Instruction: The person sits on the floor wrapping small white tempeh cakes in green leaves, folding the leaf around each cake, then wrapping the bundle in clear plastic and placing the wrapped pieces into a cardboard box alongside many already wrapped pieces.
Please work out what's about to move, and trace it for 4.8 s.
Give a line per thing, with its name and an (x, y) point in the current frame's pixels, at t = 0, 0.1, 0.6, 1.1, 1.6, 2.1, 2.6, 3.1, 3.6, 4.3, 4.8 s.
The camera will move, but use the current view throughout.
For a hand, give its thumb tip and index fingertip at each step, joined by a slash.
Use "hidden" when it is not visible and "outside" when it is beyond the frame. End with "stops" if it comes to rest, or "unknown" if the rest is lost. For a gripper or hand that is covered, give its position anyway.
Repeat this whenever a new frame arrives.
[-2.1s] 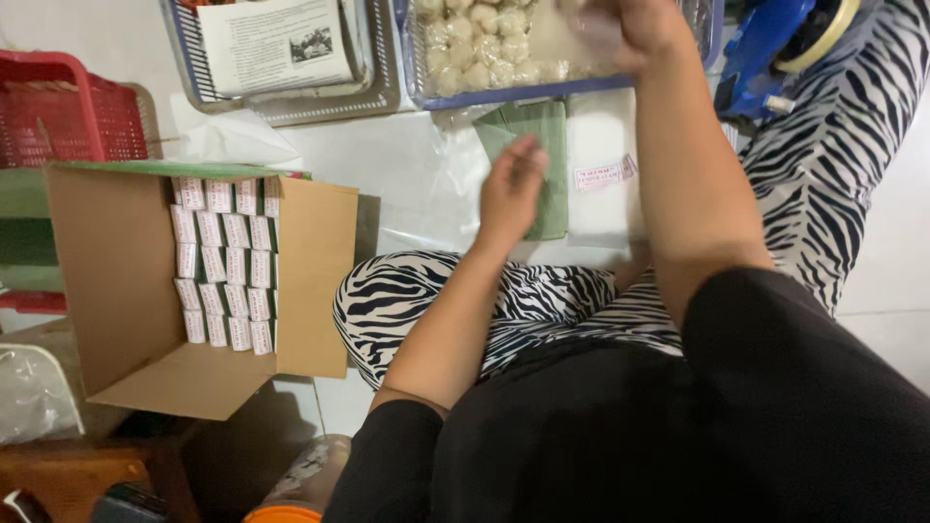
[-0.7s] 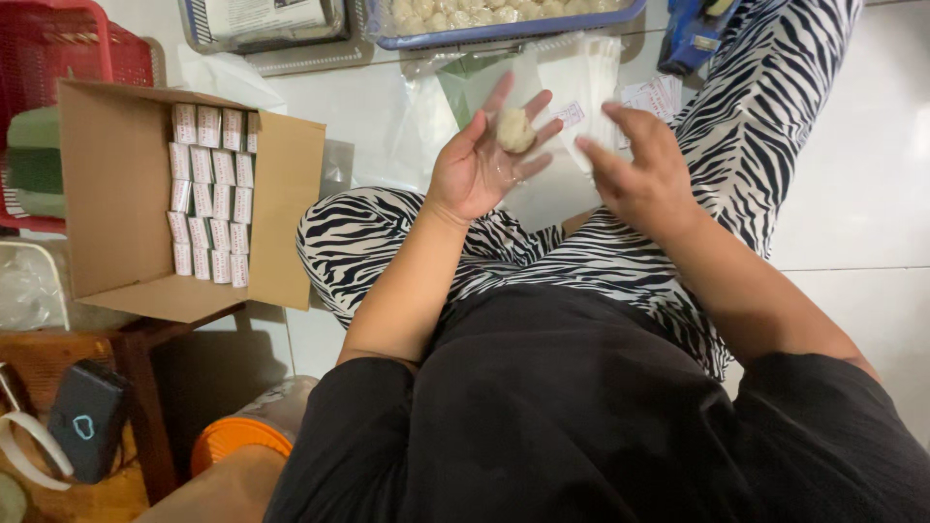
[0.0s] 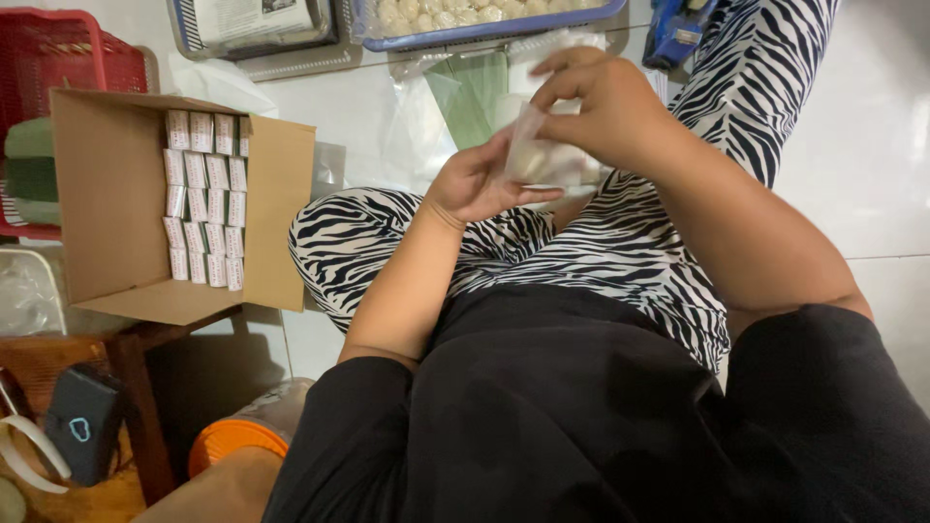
small white cake: (529, 157) (535, 156) (493, 118) (466, 118) (474, 125) (497, 159) (519, 148) (526, 151) (526, 142) (521, 152) hidden
translucent plastic sheet: (541, 151) (545, 146) (500, 148) (469, 146) (483, 158) (497, 151) (516, 141) (521, 143) (526, 129) (520, 145) (512, 148)
left hand: (501, 134)/(550, 105) (504, 141)/(550, 110) (463, 103)/(493, 67) (421, 105)/(448, 63) (436, 110)/(459, 79) (462, 136)/(515, 122) (488, 152)/(520, 127) (498, 159)/(510, 140) (527, 143)/(533, 129) (536, 158)/(537, 140) (503, 148)/(519, 134)
right hand: (542, 125)/(544, 104) (541, 124)/(545, 100) (523, 227)/(499, 204) (484, 244)/(467, 219) (503, 240)/(487, 231) (502, 134)/(502, 122) (531, 122)/(527, 113) (545, 133)/(545, 132) (541, 108)/(537, 70) (536, 126)/(538, 117) (548, 203)/(525, 146)

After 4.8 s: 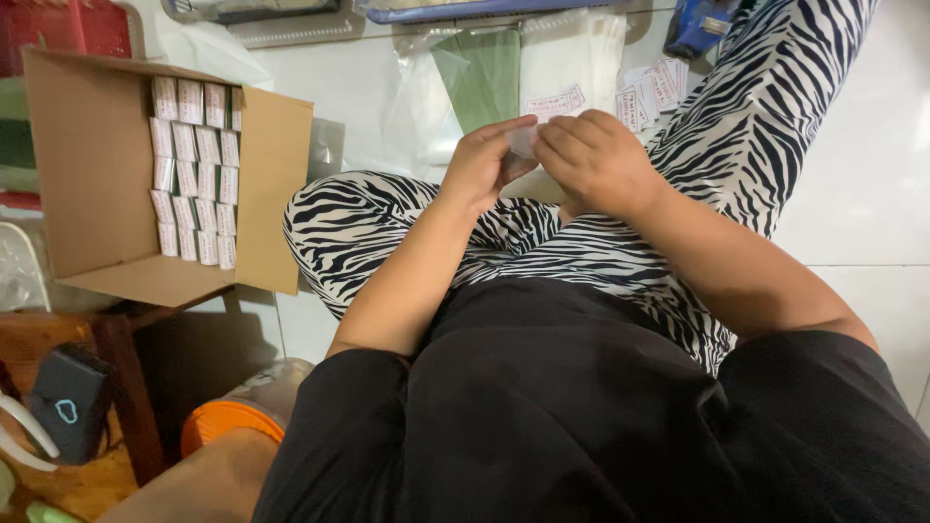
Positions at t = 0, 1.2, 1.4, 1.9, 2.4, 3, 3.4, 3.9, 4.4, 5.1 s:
small white cake: hidden (590, 102) (592, 97) (556, 140) (540, 122) (524, 123) (532, 151) (557, 160) hidden hidden
translucent plastic sheet: (525, 141) (588, 96) (589, 91) (553, 132) (535, 112) (519, 116) (531, 139) (556, 155) hidden hidden
green leaf strip: (474, 80) (467, 91) (495, 111) (523, 137) (515, 133) (527, 155) (534, 162) (556, 161) (582, 146) (563, 158)
left hand: (514, 138)/(532, 124) (471, 81)/(416, 87) (487, 121)/(447, 133) (516, 160)/(517, 120) (503, 129)/(525, 108) (528, 132)/(531, 116) (532, 134)/(542, 123) (556, 163)/(563, 142) (575, 178)/(581, 145) (552, 177)/(551, 152)
right hand: (561, 203)/(542, 142) (587, 112)/(595, 95) (593, 104)/(589, 91) (571, 139)/(552, 134) (545, 136)/(542, 113) (537, 138)/(544, 119) (563, 190)/(538, 146) (538, 211)/(541, 189) (588, 166)/(602, 134) (572, 166)/(568, 156)

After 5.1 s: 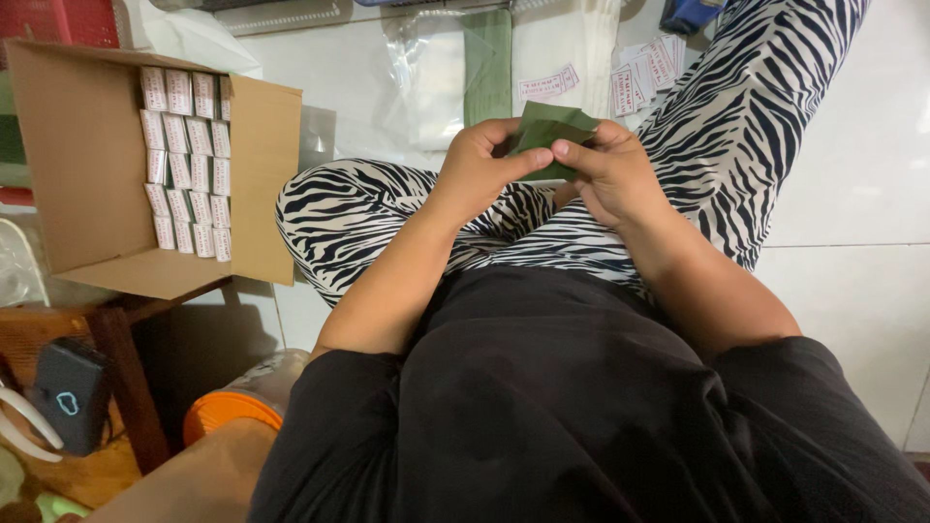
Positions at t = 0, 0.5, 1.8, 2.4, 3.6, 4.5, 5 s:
green leaf strip: (552, 137) (525, 141) (542, 114) (588, 76) (619, 54) (542, 96) (547, 96)
clear glossy plastic wrapper: (429, 80) (429, 80) (429, 80) (430, 72) (429, 74) (430, 57) (540, 101)
left hand: (542, 157)/(541, 132) (519, 145)/(532, 123) (513, 146)/(508, 101) (425, 82)/(420, 67) (414, 65)/(395, 64) (441, 62)/(410, 37) (525, 105)/(520, 92)
right hand: (562, 145)/(558, 136) (554, 154)/(540, 134) (554, 113)/(546, 105) (601, 72)/(592, 75) (635, 51)/(623, 52) (555, 91)/(546, 94) (560, 95)/(550, 85)

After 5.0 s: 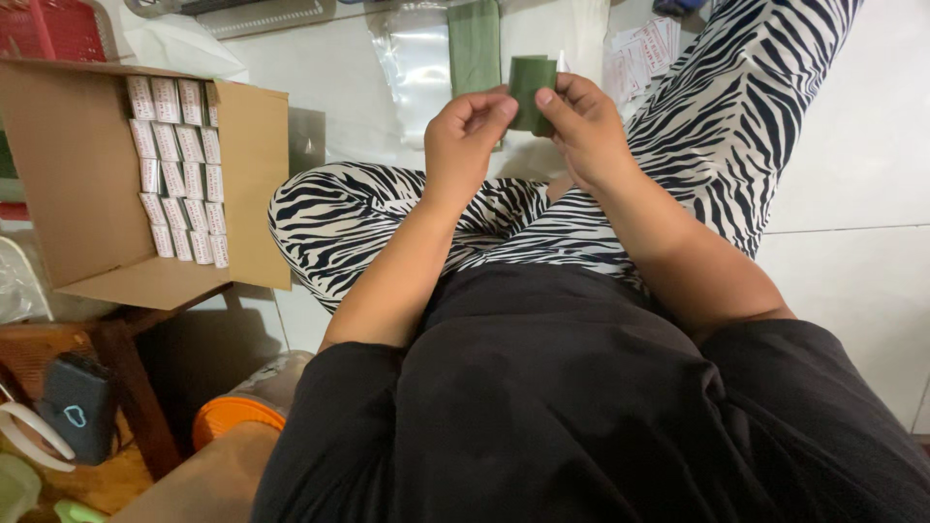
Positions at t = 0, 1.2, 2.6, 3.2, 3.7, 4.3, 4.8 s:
green leaf strip: (532, 94) (498, 121) (422, 89) (433, 87) (430, 91) (440, 95) (466, 103)
clear glossy plastic wrapper: (526, 99) (498, 116) (435, 79) (445, 78) (442, 82) (450, 86) (475, 98)
white label with red print: hidden hidden hidden (633, 48) (614, 52) (577, 59) (503, 100)
white label with red print: hidden hidden hidden hidden hidden (580, 70) (590, 52)
left hand: (509, 105)/(505, 90) (502, 137)/(501, 109) (419, 93)/(404, 72) (428, 91)/(412, 67) (428, 97)/(410, 71) (435, 99)/(415, 75) (461, 114)/(447, 73)
right hand: (545, 93)/(535, 82) (510, 119)/(498, 114) (570, 55)/(574, 43) (621, 76)/(630, 66) (606, 64)/(626, 34) (582, 61)/(591, 51) (511, 91)/(513, 92)

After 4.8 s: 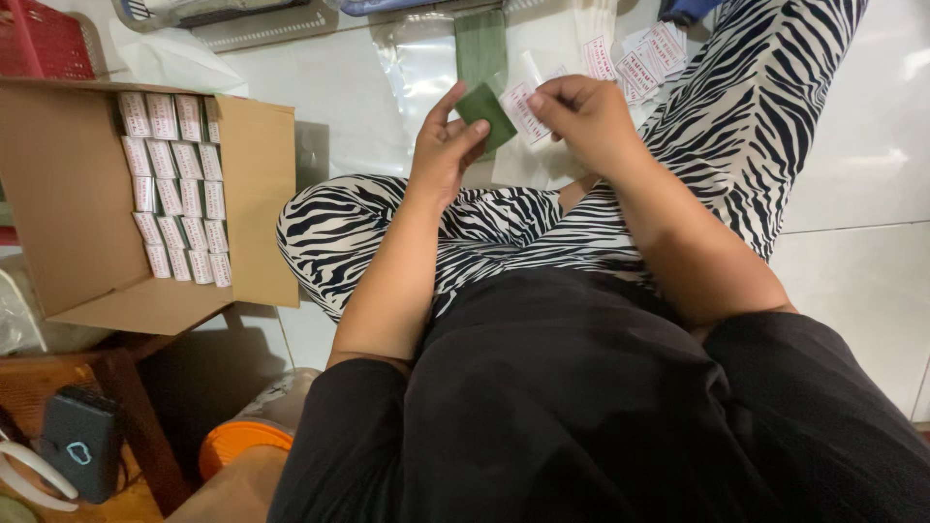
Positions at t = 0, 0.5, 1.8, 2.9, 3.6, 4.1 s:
green leaf strip: (485, 116) (491, 127) (492, 125) (527, 147) (564, 159) (560, 150)
clear glossy plastic wrapper: (498, 112) (501, 122) (500, 120) (530, 134) (576, 158) (561, 146)
white label with red print: (526, 113) (505, 122) (497, 128) (530, 154) (565, 164) (566, 147)
left hand: (483, 127)/(464, 86) (495, 136)/(472, 87) (500, 139)/(464, 85) (532, 156)/(523, 135) (576, 166)/(565, 142) (549, 135)/(548, 124)
right hand: (536, 105)/(536, 105) (513, 114)/(521, 111) (515, 134)/(519, 124) (611, 109)/(613, 55) (593, 148)/(594, 132) (577, 183)/(584, 176)

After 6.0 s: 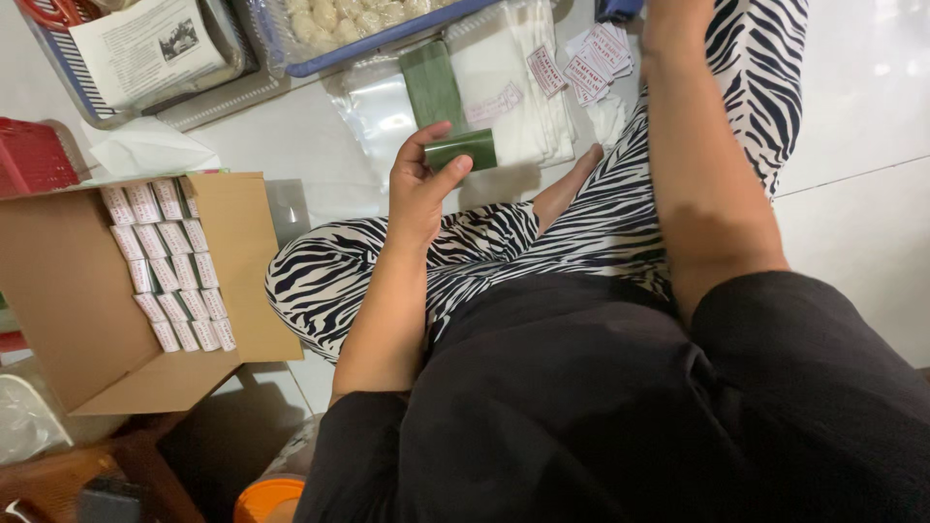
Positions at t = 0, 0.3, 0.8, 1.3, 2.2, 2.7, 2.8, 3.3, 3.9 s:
green leaf strip: (461, 151) (456, 146) (457, 154) (452, 172) (454, 196) (471, 208) (477, 208) (471, 226) (68, 240)
clear glossy plastic wrapper: (461, 148) (455, 143) (457, 151) (452, 171) (454, 195) (471, 208) (477, 208) (471, 226) (68, 240)
white label with red print: hidden hidden hidden hidden hidden hidden hidden (468, 218) (63, 248)
piece of clear tape: hidden (631, 1) (480, 144) (491, 179) (462, 193) hidden hidden hidden hidden
left hand: (464, 162)/(448, 128) (457, 156)/(440, 121) (459, 161)/(444, 134) (460, 188)/(438, 177) (466, 213)/(438, 183) (482, 235)/(454, 188) (487, 243)/(460, 196) (474, 269)/(450, 206) (88, 233)/(50, 234)

